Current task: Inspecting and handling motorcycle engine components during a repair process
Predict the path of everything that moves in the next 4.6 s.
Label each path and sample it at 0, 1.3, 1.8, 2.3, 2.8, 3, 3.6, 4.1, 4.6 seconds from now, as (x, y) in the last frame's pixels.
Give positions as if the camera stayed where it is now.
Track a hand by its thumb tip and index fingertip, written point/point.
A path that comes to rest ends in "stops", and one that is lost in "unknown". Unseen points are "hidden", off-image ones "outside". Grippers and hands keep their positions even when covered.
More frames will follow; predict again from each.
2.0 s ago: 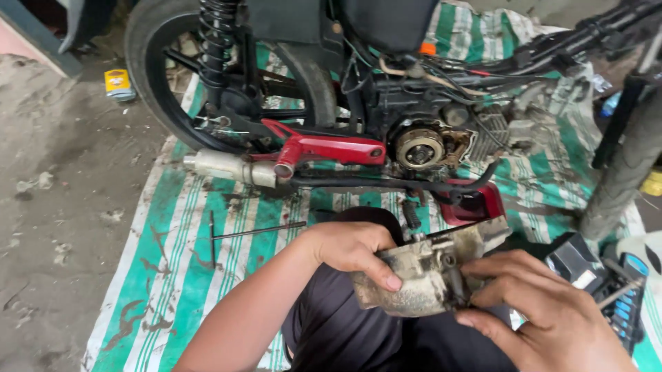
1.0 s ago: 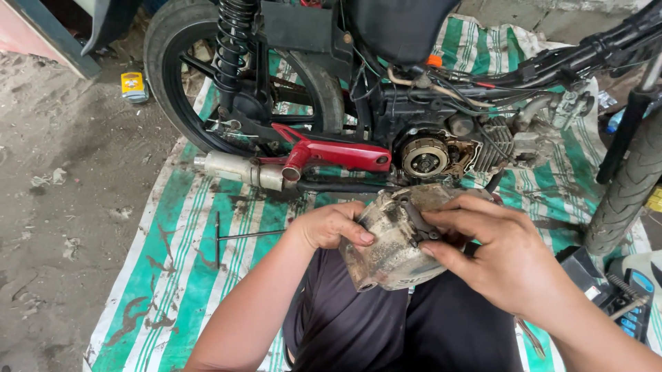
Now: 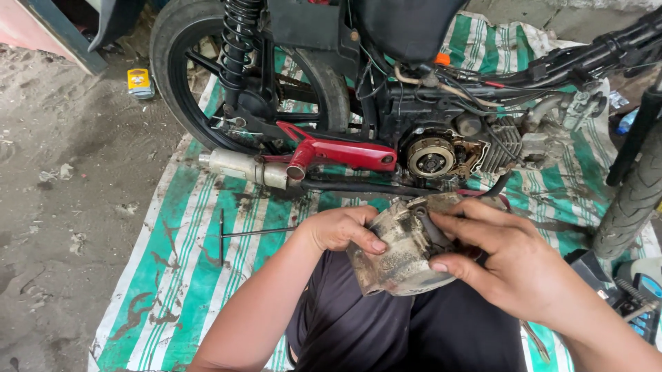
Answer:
metal engine clutch cover: (414, 244) (448, 302) (447, 302) (447, 304) stops
left hand: (381, 250)/(370, 250) outside/(471, 363) outside/(455, 345) outside/(454, 345) outside/(453, 346) outside/(453, 346) outside/(452, 345) outside/(454, 346) outside/(454, 343)
right hand: (436, 263)/(429, 220) outside outside outside outside outside outside outside outside

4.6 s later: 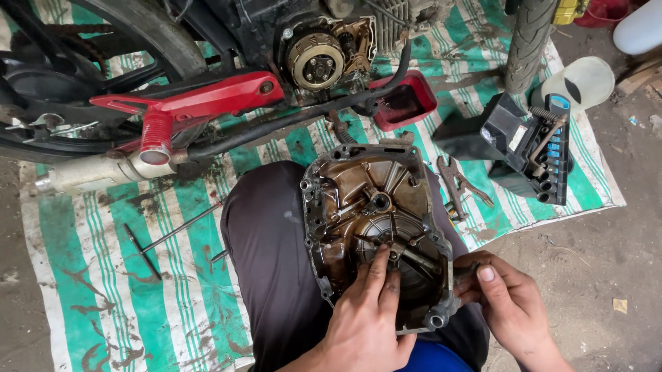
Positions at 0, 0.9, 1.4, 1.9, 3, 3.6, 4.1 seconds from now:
right hand: (483, 269)/(456, 267) (474, 291)/(454, 275) (477, 283)/(454, 272) (461, 306)/(451, 279) (458, 312)/(449, 285) (462, 315)/(455, 289) (463, 317)/(458, 291)

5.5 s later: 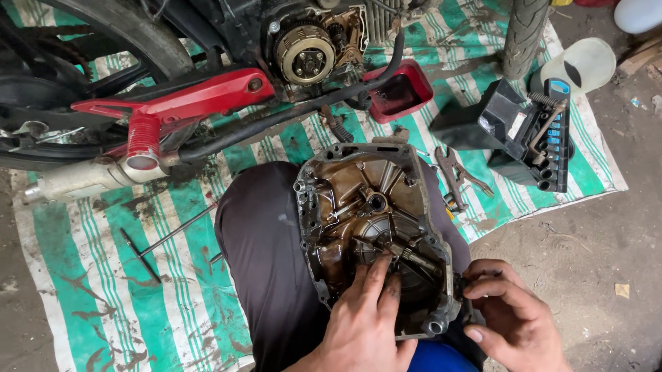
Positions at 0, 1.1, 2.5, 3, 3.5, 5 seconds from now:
metal engine clutch cover: (373, 239) (375, 239) (373, 239) (373, 240) (371, 227) (274, 217)
left hand: (411, 338)/(396, 274) (412, 336)/(396, 276) (410, 333)/(394, 274) (409, 332)/(393, 274) (414, 331)/(424, 291) (239, 225)/(243, 223)
right hand: (469, 329)/(465, 298) (461, 342)/(462, 307) (451, 330)/(453, 281) (453, 332)/(451, 283) (464, 312)/(452, 272) (301, 240)/(285, 200)

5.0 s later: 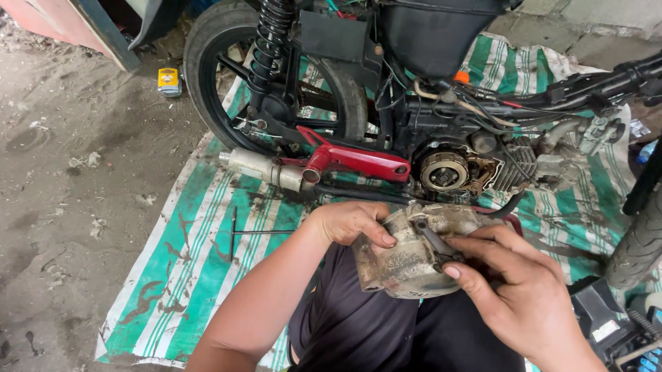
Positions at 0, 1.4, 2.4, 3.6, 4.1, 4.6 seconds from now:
metal engine clutch cover: (422, 250) (428, 255) (428, 261) stops
left hand: (387, 244)/(381, 246) (393, 249)/(381, 253) (394, 254)/(379, 253) stops
right hand: (449, 268)/(449, 241) (454, 264)/(461, 240) (453, 281)/(449, 253) (464, 265)/(476, 239) (457, 271)/(462, 241) (459, 285)/(442, 254)

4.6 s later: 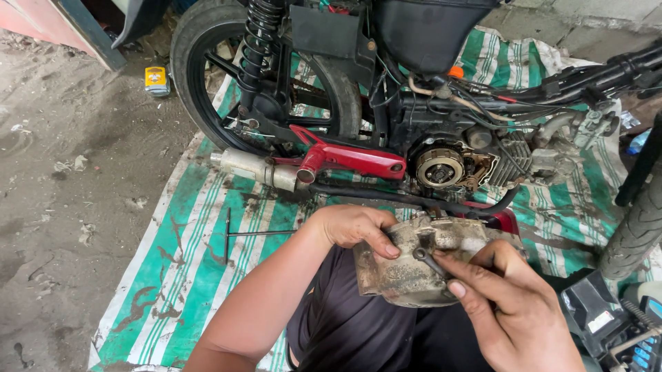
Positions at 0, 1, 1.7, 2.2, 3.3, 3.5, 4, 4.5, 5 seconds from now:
metal engine clutch cover: (428, 259) (433, 260) (441, 289) (440, 312) (420, 341) (421, 337) (427, 325) stops
left hand: (392, 254)/(385, 253) (396, 253)/(401, 248) (384, 311)/(394, 289) (411, 332)/(400, 319) outside/(393, 355) stops
right hand: (457, 284)/(439, 252) (465, 289)/(442, 260) (422, 334)/(461, 342) outside outside outside outside outside outside

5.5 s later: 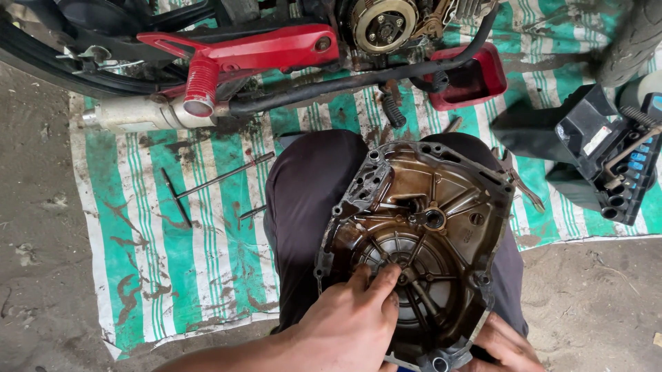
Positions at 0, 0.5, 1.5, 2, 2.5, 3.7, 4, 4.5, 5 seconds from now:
metal engine clutch cover: (416, 254) (415, 253) (416, 254) (411, 252) (416, 243) (348, 181) (349, 176) (349, 172) (344, 172)
left hand: outside/(387, 297) (392, 369)/(389, 293) (394, 368)/(386, 303) (386, 358)/(379, 314) (402, 358)/(383, 327) (307, 169)/(309, 165) (306, 164)/(321, 152) (305, 163)/(321, 149) (302, 164)/(317, 148)
right hand: (462, 367)/outside (455, 352)/(453, 333) (486, 346)/(456, 326) (444, 348)/(446, 341) (455, 370)/(477, 327) (393, 220)/(384, 181) (394, 228)/(382, 176) (377, 233)/(375, 176) (367, 234)/(371, 174)

